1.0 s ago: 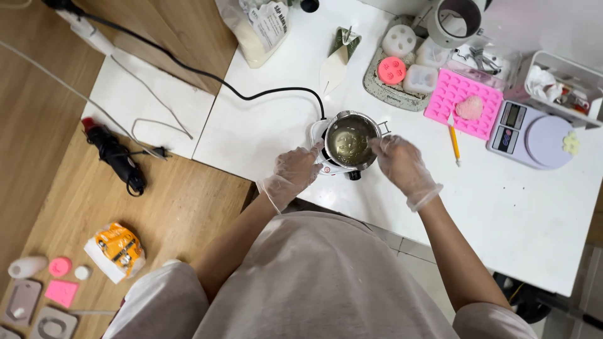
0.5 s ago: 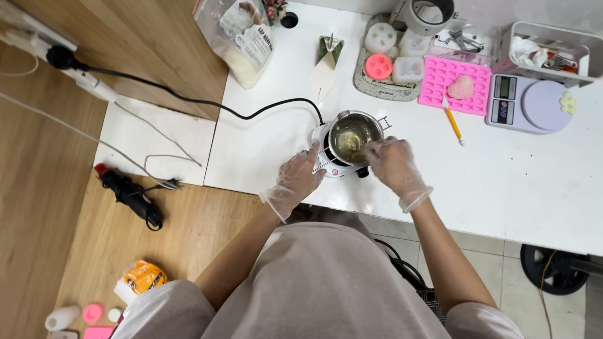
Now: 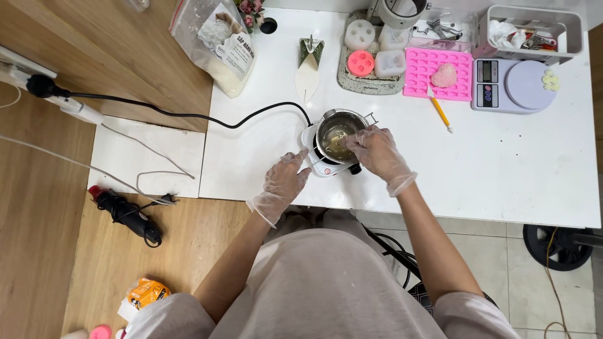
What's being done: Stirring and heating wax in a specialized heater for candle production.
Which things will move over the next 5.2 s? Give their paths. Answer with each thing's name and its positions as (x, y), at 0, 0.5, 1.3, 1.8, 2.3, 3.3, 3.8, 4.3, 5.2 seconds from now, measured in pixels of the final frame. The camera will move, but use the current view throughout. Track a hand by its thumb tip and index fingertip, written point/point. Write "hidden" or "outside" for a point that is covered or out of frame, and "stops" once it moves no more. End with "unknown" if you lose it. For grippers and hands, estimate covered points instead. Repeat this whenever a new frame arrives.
thin metal stirring spoon: (342, 143) (343, 136) (341, 138) (337, 132) (333, 134) (337, 131) (338, 127) (340, 124) hidden
right hand: (352, 148)/(346, 142) (350, 141)/(343, 132) (352, 127)/(345, 119) (342, 117)/(335, 111) (335, 122)/(329, 115) (340, 119)/(330, 113) (336, 119)/(330, 113) (344, 118)/(337, 114) (379, 126)/(385, 127)

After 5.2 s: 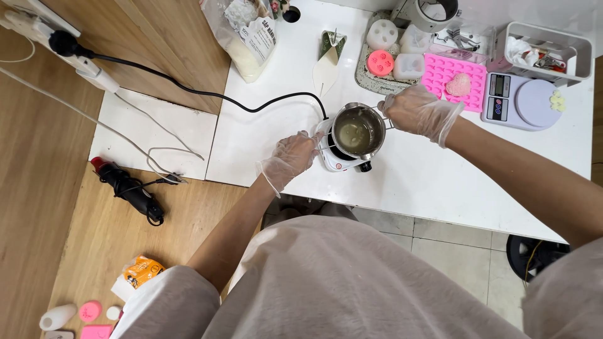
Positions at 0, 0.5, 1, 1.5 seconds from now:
left hand: (314, 152)/(321, 135) (317, 154)/(322, 136) (318, 158)/(320, 139) (326, 159)/(314, 128)
right hand: (393, 116)/(399, 118) (390, 136)/(395, 134) (382, 142)/(381, 139) (386, 145)/(386, 135)

